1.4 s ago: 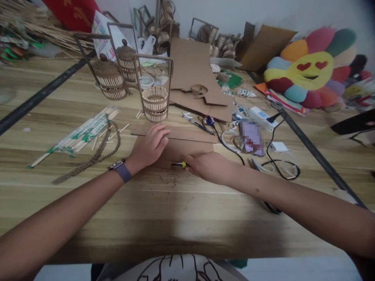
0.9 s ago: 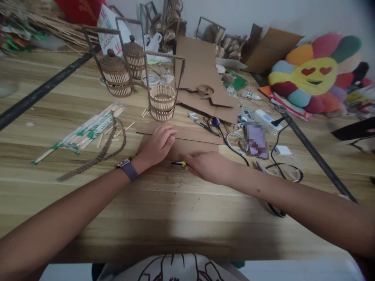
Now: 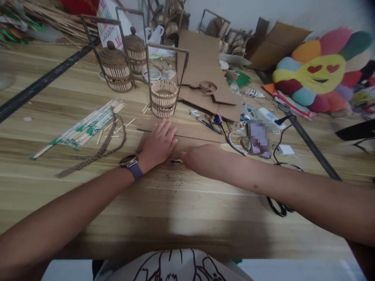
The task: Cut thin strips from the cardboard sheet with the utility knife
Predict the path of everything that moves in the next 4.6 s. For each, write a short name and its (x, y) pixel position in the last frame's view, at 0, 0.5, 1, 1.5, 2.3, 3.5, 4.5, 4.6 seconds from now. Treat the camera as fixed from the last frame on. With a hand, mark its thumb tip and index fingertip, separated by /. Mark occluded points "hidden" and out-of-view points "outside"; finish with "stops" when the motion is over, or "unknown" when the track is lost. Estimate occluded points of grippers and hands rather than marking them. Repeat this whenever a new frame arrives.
yellow and black utility knife: (192, 163) (194, 163) (207, 167) (222, 171) (258, 177) (175, 159) stops

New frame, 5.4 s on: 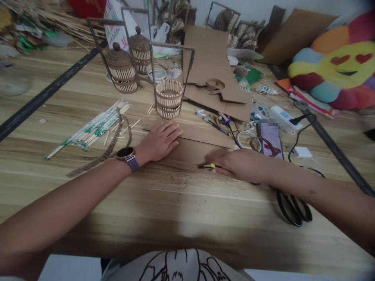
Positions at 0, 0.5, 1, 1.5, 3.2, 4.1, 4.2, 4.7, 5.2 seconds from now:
yellow and black utility knife: (216, 166) (181, 159) (184, 162) (224, 172) (182, 173) (183, 172) (179, 171) (172, 172) (175, 174)
rectangular brown cardboard sheet: (185, 154) (185, 154) (185, 154) (193, 160) (197, 161) stops
left hand: (178, 142)/(182, 132) (178, 142)/(182, 132) (178, 142)/(182, 132) (187, 151)/(189, 138) (187, 155)/(189, 139) (186, 151)/(189, 139) (186, 151)/(189, 139) (186, 151)/(190, 138) (186, 154)/(191, 141)
right hand: (212, 168)/(207, 166) (178, 163)/(181, 160) (187, 162)/(188, 163) (220, 175)/(218, 174) (194, 170)/(189, 171) (184, 176)/(187, 172) (178, 175)/(181, 170) (184, 167)/(178, 168) (189, 168)/(181, 166)

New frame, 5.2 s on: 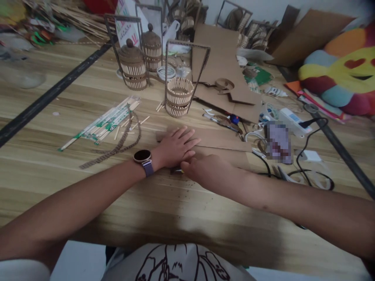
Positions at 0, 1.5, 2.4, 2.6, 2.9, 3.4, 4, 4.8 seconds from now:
yellow and black utility knife: (183, 171) (188, 172) (223, 174) (224, 178) (213, 182) (237, 182) (269, 186) (233, 145)
rectangular brown cardboard sheet: (204, 160) (204, 160) (204, 160) (198, 159) (194, 161) stops
right hand: (197, 166)/(188, 164) (190, 168)/(190, 163) (217, 169)/(216, 169) (212, 172)/(210, 169) (201, 170)/(201, 170) (224, 173)/(220, 173) (253, 178)/(249, 178) (220, 144)/(221, 138)

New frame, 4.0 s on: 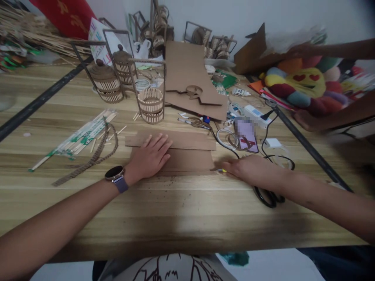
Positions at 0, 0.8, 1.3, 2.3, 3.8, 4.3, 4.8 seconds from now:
yellow and black utility knife: (226, 172) (194, 141) (204, 144) (204, 144) (204, 144) (204, 144) (199, 139)
rectangular brown cardboard sheet: (172, 161) (172, 161) (171, 162) (169, 149) (162, 148) (161, 159) (161, 161)
right hand: (225, 170)/(223, 170) (194, 143)/(195, 138) (186, 177)/(186, 163) (203, 156)/(195, 151) (197, 163)/(199, 162) (177, 182)/(178, 185) (204, 142)/(200, 136)

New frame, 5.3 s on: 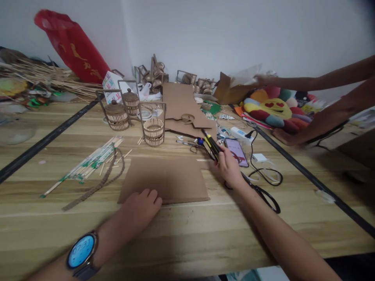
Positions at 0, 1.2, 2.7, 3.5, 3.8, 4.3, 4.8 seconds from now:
yellow and black utility knife: (213, 147) (216, 146) (236, 191) (233, 200) (234, 200) (230, 197) (230, 198)
left hand: (150, 206)/(152, 207) (155, 205)/(155, 205) (174, 208)/(181, 185) (172, 205)/(180, 192) (170, 202)/(186, 199) (187, 202)/(188, 203) (190, 199)/(202, 196)
right hand: (216, 151)/(212, 146) (216, 151)/(215, 162) (237, 201)/(229, 184) (231, 208)/(219, 193) stops

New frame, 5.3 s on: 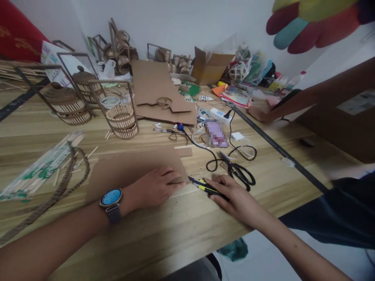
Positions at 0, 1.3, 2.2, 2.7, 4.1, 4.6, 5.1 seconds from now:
yellow and black utility knife: (209, 189) (204, 181) (205, 193) (200, 190) (198, 194) (194, 195) (193, 199)
rectangular brown cardboard sheet: (138, 178) (139, 183) (138, 179) (136, 180) (134, 189) stops
left hand: (173, 190)/(184, 185) (170, 193)/(181, 183) (170, 192)/(181, 180) (169, 192)/(180, 180) (165, 198)/(178, 184) stops
right hand: (212, 195)/(203, 180) (206, 186)/(198, 173) (207, 197)/(200, 181) (202, 197)/(197, 180) (203, 201)/(195, 185) (200, 203)/(192, 187) (199, 206)/(190, 189)

